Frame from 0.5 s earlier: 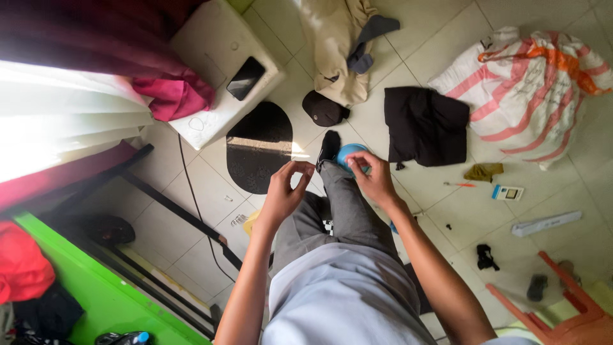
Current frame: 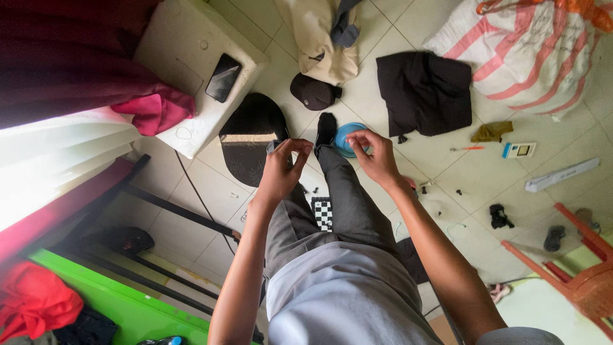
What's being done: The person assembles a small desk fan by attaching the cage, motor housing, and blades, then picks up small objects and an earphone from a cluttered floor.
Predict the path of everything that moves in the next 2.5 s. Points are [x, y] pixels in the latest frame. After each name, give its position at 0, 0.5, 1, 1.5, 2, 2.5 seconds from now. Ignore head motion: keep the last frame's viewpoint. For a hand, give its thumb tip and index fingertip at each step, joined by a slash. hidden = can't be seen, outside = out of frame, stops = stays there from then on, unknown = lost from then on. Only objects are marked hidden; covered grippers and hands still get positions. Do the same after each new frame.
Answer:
left hand: [309, 148]/[310, 142] [303, 121]/[304, 117] [297, 106]/[299, 104] [296, 100]/[299, 97] [295, 99]/[295, 91] [295, 101]/[294, 87]
right hand: [350, 140]/[347, 137] [347, 126]/[347, 121] [337, 121]/[338, 117] [335, 113]/[338, 107] [329, 107]/[332, 101] [322, 107]/[327, 101]

